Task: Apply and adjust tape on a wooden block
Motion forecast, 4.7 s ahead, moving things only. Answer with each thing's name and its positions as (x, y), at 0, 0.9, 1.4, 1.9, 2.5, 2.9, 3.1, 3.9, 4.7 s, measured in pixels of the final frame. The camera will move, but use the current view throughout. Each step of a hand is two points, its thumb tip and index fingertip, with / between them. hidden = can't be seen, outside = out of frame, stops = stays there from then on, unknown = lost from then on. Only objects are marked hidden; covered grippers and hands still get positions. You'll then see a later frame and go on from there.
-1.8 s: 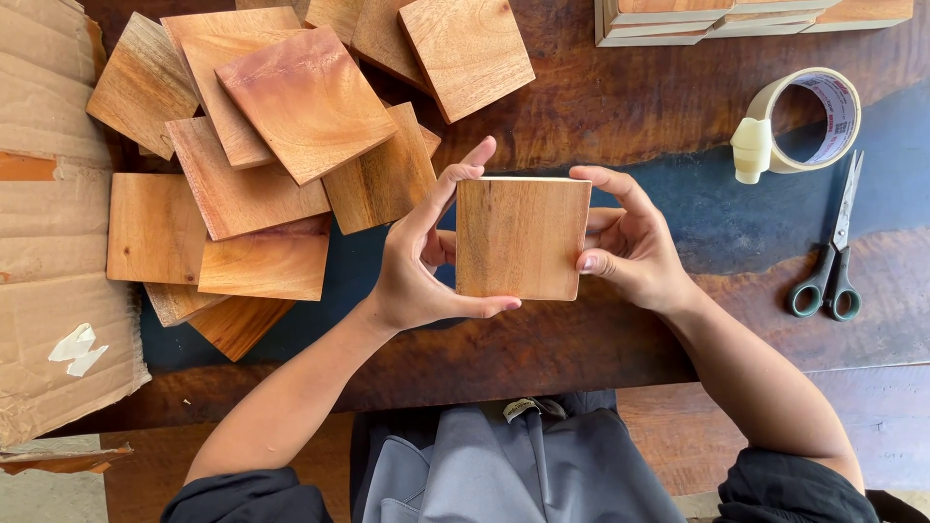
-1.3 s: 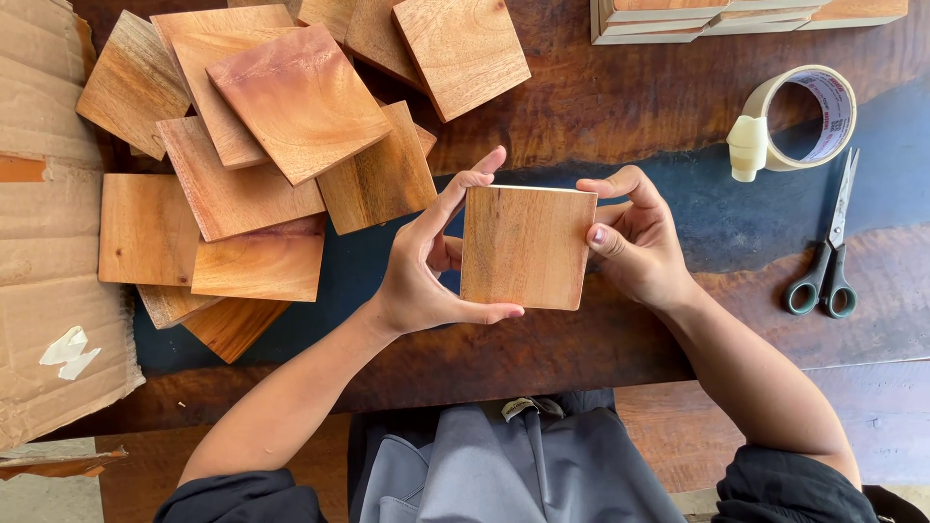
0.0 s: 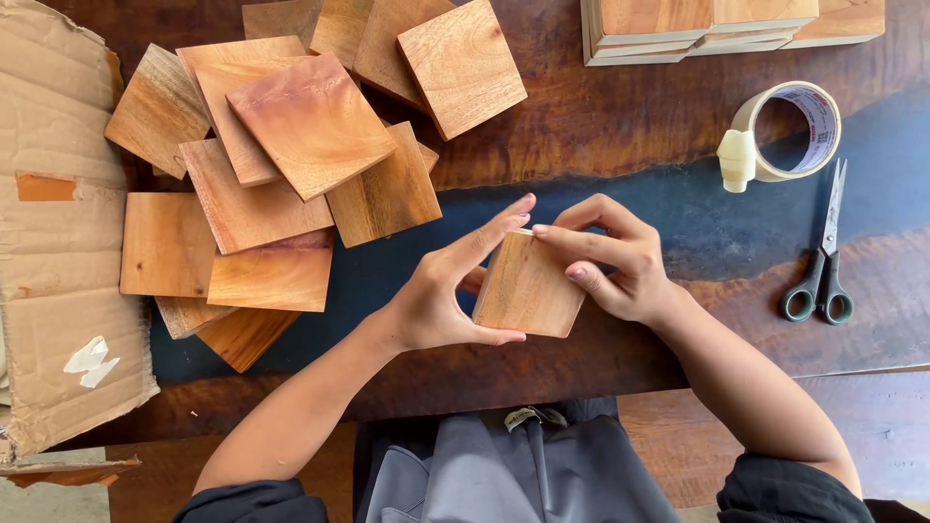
square wooden block with taped edges: (532, 283) (511, 237) (524, 243) (518, 233) (507, 214) (521, 209) (525, 210) (515, 194) (511, 233)
left hand: (530, 340)/(532, 216) (518, 301)/(475, 173) (526, 300)/(486, 185) (515, 297)/(469, 173) (508, 277)/(446, 155) (496, 285)/(456, 153) (488, 278)/(456, 155) (525, 283)/(443, 196) (532, 304)/(444, 234)
right hand: (573, 266)/(541, 230) (553, 297)/(541, 192) (589, 224)/(563, 162) (600, 228)/(558, 171) (542, 284)/(571, 146) (558, 265)/(567, 141) (567, 261)/(569, 143) (558, 255)/(580, 147) (566, 236)/(561, 183)

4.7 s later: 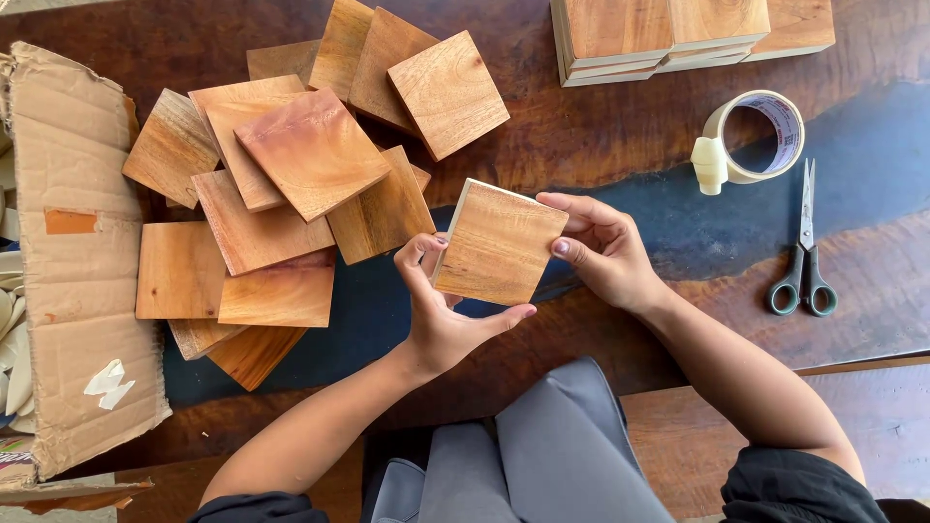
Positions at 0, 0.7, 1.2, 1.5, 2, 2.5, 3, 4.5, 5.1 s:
square wooden block with taped edges: (500, 244) (500, 245) (497, 235) (488, 229) (486, 239) (492, 246) (495, 240) outside outside
left hand: (523, 310)/(436, 247) (527, 314)/(442, 242) (508, 308)/(444, 217) (512, 306)/(435, 204) (513, 313)/(433, 222) (521, 321)/(441, 227) (517, 319)/(448, 206) (521, 316)/(491, 196) (559, 402)/(542, 400)
right hand: (552, 244)/(545, 195) (572, 215)/(550, 201) (568, 235)/(553, 196) (543, 243)/(544, 197) (541, 240)/(542, 203) (553, 221)/(543, 211) (577, 200)/(555, 170) (824, 18)/(828, 6) (874, 94)/(908, 53)

